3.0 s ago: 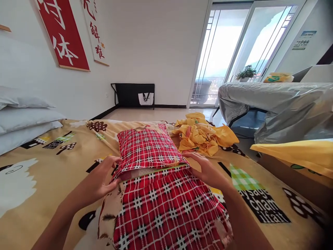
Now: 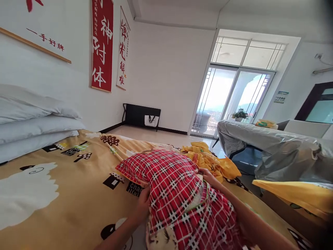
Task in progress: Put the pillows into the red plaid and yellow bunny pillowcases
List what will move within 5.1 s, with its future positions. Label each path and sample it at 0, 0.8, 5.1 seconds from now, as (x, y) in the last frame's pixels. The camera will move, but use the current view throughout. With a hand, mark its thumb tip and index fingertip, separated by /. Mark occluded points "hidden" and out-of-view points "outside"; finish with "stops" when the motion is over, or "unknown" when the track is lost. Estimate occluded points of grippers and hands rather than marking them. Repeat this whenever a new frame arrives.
pillow in red plaid pillowcase: (176, 193) (206, 186) (154, 205)
left hand: (154, 192)/(159, 187) (142, 162)/(147, 157) (130, 151)/(126, 139)
right hand: (191, 169)/(191, 173) (254, 166)/(246, 167) (206, 186)/(201, 178)

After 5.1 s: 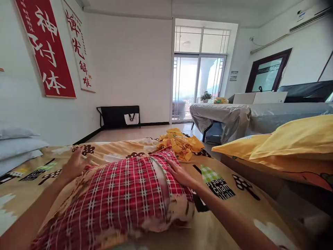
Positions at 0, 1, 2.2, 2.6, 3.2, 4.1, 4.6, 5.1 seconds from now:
pillow in red plaid pillowcase: (122, 196) (112, 192) (115, 190) (120, 186) (124, 191) (125, 190) stops
left hand: (92, 155)/(88, 145) (159, 192)/(161, 192) (151, 194)/(153, 198) (149, 183)/(147, 185) (154, 212)/(150, 215) (148, 218)/(155, 216) unknown
right hand: (167, 165)/(165, 160) (157, 171)/(160, 179) (153, 170)/(150, 164) (156, 180)/(150, 171) (160, 218)/(168, 217) unknown

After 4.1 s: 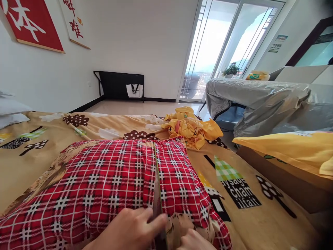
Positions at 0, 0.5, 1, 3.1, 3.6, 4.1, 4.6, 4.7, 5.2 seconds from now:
pillow in red plaid pillowcase: (116, 186) (115, 186) (115, 187) (97, 201) (101, 202) (94, 197) outside outside outside

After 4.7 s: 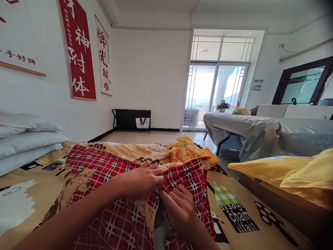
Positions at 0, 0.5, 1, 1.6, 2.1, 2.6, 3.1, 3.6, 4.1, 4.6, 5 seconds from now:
pillow in red plaid pillowcase: (125, 212) (120, 215) (125, 206) (120, 200) (121, 199) (120, 199) (127, 210) (127, 203) (130, 204) (134, 203) (133, 201)
left hand: (158, 186)/(158, 191) (155, 190)/(150, 197) (156, 197)/(156, 204) (157, 196)/(153, 207) (156, 192)/(151, 203) (154, 193)/(149, 203) (153, 175)/(158, 179) (146, 156)/(151, 159) (157, 180)/(159, 188) (153, 171)/(157, 175) (153, 163)/(157, 167)
right hand: (167, 197)/(159, 196) (162, 201)/(157, 206) (168, 202)/(159, 201) (169, 200)/(160, 199) (163, 202)/(157, 200) (165, 195)/(160, 197) (166, 180)/(161, 186) (158, 185)/(158, 194) (163, 183)/(162, 190) (165, 185)/(165, 194) (164, 191)/(167, 201)

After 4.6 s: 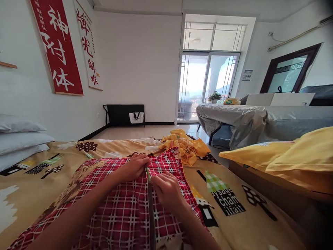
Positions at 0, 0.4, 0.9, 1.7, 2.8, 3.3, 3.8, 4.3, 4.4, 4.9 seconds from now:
left hand: (144, 166)/(148, 169) (143, 158)/(148, 162) (149, 188)/(150, 195) (154, 185)/(145, 187) (154, 206)/(153, 213) (148, 220)/(151, 220) (149, 225)/(150, 228) (148, 234)/(148, 235) (152, 233)/(149, 237) (150, 243)/(154, 241)
right hand: (155, 179)/(155, 189) (153, 186)/(157, 195) (157, 187)/(159, 197) (156, 186)/(158, 196) (159, 205)/(163, 213) (160, 204)/(161, 208) (161, 205)/(159, 208) (159, 206)/(159, 209) (160, 206)/(159, 209) (158, 205)/(162, 210)

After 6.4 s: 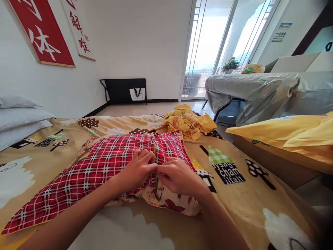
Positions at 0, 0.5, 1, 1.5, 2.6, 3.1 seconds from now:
left hand: (152, 165)/(155, 171) (152, 161)/(156, 164) (152, 161)/(156, 163) (144, 152)/(147, 145) (157, 160)/(156, 147) (161, 157)/(158, 146)
right hand: (161, 176)/(163, 182) (158, 187)/(162, 192) (158, 190)/(162, 195) (161, 172)/(165, 178) (152, 190)/(159, 188) (157, 189)/(160, 191)

